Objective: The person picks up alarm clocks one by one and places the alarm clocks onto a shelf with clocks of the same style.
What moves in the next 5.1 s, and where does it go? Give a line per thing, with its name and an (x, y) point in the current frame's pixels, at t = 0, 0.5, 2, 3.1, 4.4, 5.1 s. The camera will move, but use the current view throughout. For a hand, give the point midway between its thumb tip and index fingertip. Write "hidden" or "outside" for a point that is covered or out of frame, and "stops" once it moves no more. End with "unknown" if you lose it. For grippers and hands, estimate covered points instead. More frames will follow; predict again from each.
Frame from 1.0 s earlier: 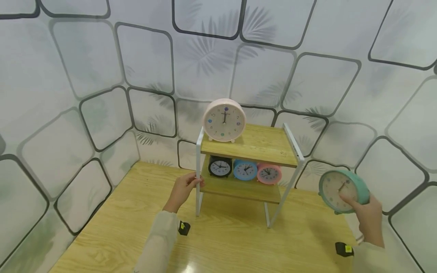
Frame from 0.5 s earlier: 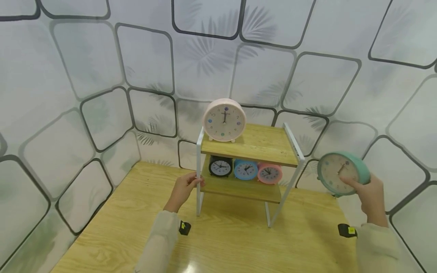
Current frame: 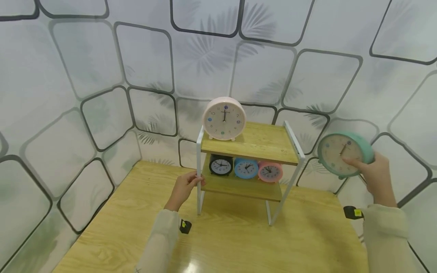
large teal round alarm clock: (344, 155) (342, 142) (305, 118) (278, 121) (274, 125) (274, 126)
right hand: (349, 155) (346, 140) (308, 112) (285, 115) (280, 119) (280, 119)

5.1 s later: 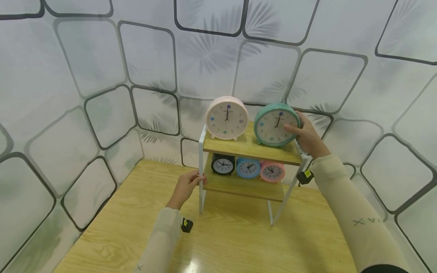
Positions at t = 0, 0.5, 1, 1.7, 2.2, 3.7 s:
left hand: (206, 178) (206, 178) (206, 178) (205, 179) (206, 176) (233, 211)
right hand: (283, 119) (283, 119) (283, 119) (293, 119) (307, 133) (251, 219)

